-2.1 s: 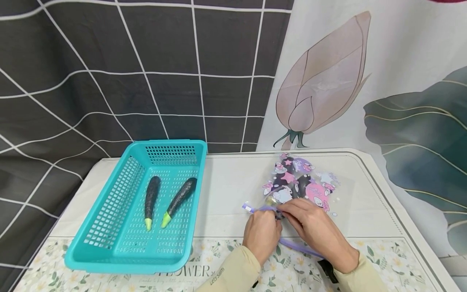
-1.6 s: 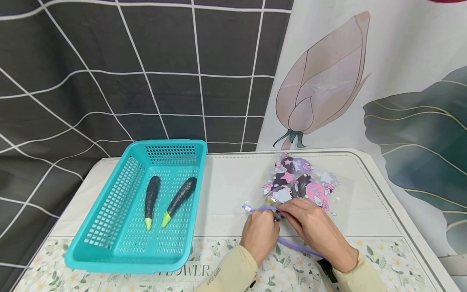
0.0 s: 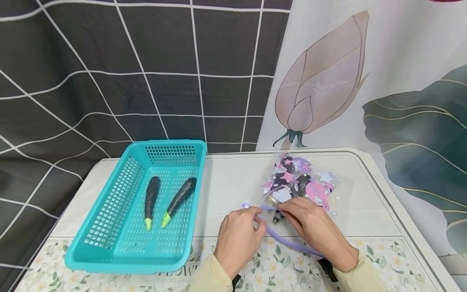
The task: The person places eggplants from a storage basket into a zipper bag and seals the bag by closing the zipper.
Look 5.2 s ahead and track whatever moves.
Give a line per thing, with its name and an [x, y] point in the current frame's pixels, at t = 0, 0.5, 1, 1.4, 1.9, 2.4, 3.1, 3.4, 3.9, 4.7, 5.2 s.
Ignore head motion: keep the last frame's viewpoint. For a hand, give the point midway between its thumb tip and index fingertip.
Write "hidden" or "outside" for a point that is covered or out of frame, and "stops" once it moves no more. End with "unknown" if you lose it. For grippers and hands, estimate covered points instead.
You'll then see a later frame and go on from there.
left hand: [266, 218] [257, 212] [252, 210] [243, 208] [227, 202] [214, 199] [196, 193] [189, 191] [176, 190] [159, 191] [149, 198]

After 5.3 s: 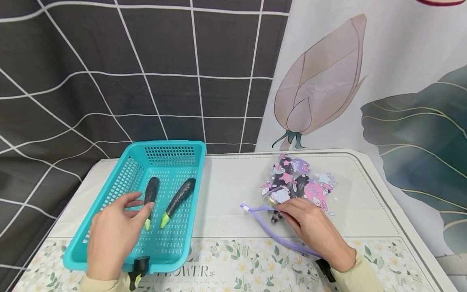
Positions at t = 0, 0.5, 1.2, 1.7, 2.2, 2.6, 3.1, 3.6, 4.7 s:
left hand: [147, 200] [141, 206] [137, 213] [135, 216] [134, 220] [131, 224] [133, 224] [135, 227] [142, 224]

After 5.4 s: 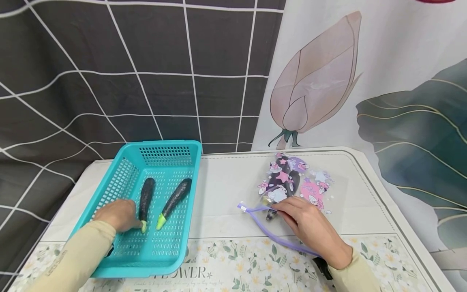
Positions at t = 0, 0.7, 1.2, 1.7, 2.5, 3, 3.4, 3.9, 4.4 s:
dark purple eggplant with green stem: [146, 202] [148, 198] [148, 197] [148, 198] [152, 196] [148, 194] [144, 193] [139, 192] [134, 191]
left hand: [138, 226] [142, 220] [146, 216] [146, 217] [141, 217] [137, 216] [133, 215] unknown

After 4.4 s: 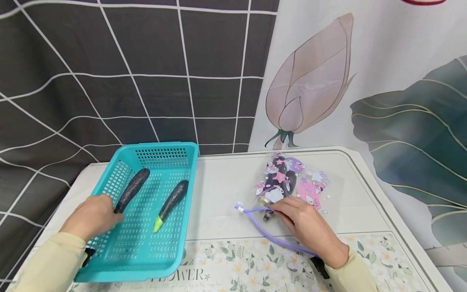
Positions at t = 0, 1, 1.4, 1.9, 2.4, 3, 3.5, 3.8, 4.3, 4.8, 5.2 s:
dark purple eggplant with green stem: [130, 193] [126, 190] [129, 191] [136, 192] [142, 195] [154, 201] [167, 208] [179, 215] [200, 228] [214, 234] [221, 238]
left hand: [116, 220] [111, 224] [114, 226] [120, 226] [124, 228] [136, 235] [151, 241] [162, 248] [184, 259] [197, 268] [204, 274]

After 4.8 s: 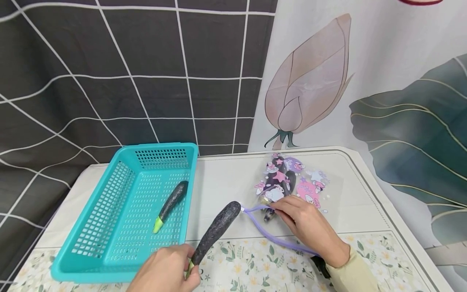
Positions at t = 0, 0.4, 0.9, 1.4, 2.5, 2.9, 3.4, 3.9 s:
dark purple eggplant with green stem: [214, 234] [221, 238] [229, 240] [237, 239] [250, 235] [257, 233] [263, 231] [267, 227]
left hand: [197, 269] [204, 274] [212, 275] [221, 274] [233, 271] [239, 268] [246, 264] [250, 260]

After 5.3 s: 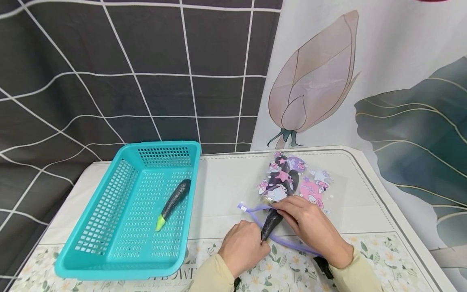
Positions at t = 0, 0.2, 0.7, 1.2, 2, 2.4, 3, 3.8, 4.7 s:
left hand: [263, 249] [265, 248] [269, 244] [272, 241] [275, 236] [274, 236] [273, 235] [274, 233] [276, 229]

